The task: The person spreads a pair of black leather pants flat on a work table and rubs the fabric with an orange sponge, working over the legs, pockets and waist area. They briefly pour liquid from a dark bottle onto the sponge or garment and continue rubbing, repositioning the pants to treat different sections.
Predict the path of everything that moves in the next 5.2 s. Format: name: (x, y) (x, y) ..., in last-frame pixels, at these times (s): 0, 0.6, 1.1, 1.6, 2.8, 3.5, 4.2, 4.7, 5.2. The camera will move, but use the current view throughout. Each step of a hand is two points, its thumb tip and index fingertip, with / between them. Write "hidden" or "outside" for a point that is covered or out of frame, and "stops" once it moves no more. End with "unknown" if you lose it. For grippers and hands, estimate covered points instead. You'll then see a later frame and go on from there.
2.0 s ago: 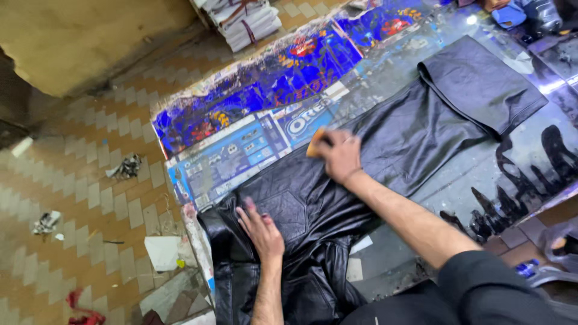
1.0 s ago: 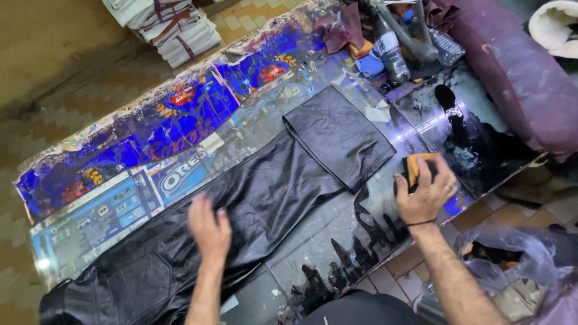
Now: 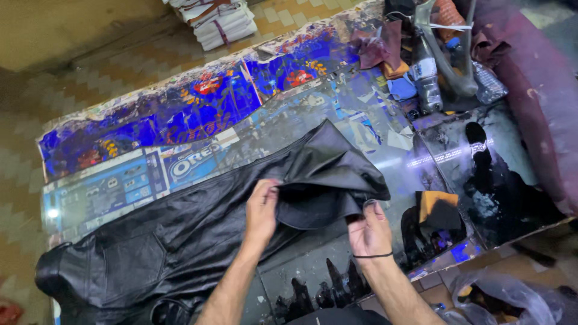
black leather pants: (215, 226) (213, 230) (220, 237) (219, 236) (213, 233) (212, 235) (223, 233) (231, 231) (239, 230)
orange and black sponge: (440, 209) (440, 209) (440, 209) (440, 209) (440, 209) (428, 206) (375, 214) (360, 231) (321, 265)
left hand: (277, 190)/(277, 183) (268, 244)/(275, 233) (290, 251)/(300, 257) (286, 267)/(291, 272) (314, 266)/(304, 264) (363, 265)/(358, 228) (330, 279)/(333, 250) (309, 271)/(309, 254) (293, 259)/(301, 245)
right hand: (366, 202)/(365, 194) (361, 256)/(359, 244) (393, 245)/(387, 242) (409, 261)/(395, 265) (364, 207)/(372, 191) (418, 213)/(427, 200) (383, 227)/(370, 217) (365, 249)/(356, 239) (326, 277)/(319, 268)

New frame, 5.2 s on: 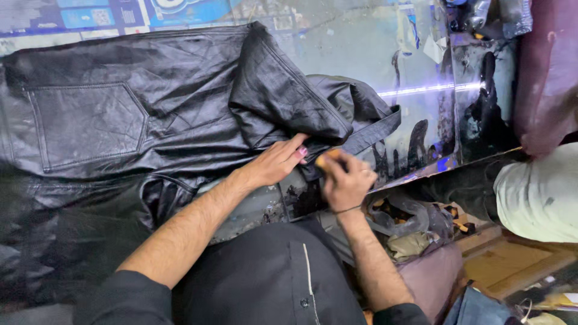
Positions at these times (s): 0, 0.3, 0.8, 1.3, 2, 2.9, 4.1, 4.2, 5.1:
black leather pants: (212, 116) (209, 116) (202, 121) (200, 119) (222, 106) (204, 102) (192, 108) (192, 112) (191, 113)
orange and black sponge: (330, 160) (357, 148) (380, 133) (396, 115) (436, 118) (389, 87) (372, 110) (364, 130) (362, 152)
left hand: (301, 150)/(307, 139) (301, 151)/(304, 136) (297, 164)/(299, 146) (292, 162)/(288, 147) (349, 185)/(348, 170) (347, 128)/(346, 107) (340, 181)/(324, 149) (338, 180)/(322, 149) (325, 176)/(320, 159)
right hand: (328, 172)/(324, 163) (347, 164)/(346, 151) (372, 148)/(364, 140) (392, 125)/(388, 119) (355, 171)/(371, 146) (384, 104)/(389, 89) (371, 138)/(362, 131) (371, 138)/(361, 131) (367, 162)/(357, 157)

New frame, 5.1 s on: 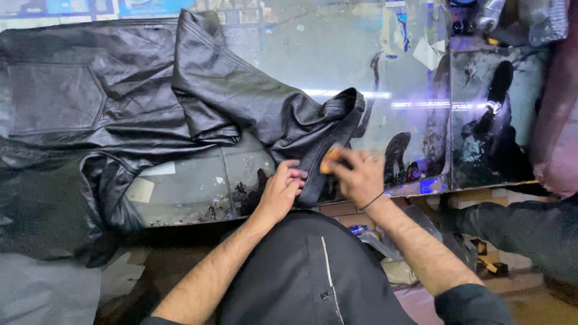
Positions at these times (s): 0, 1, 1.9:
orange and black sponge: (333, 161) (324, 171) (329, 172)
left hand: (298, 180)/(298, 162) (343, 126)/(354, 118) (339, 120)/(349, 108)
right hand: (341, 172)/(327, 165) (329, 187)/(319, 172) (329, 184)/(328, 167)

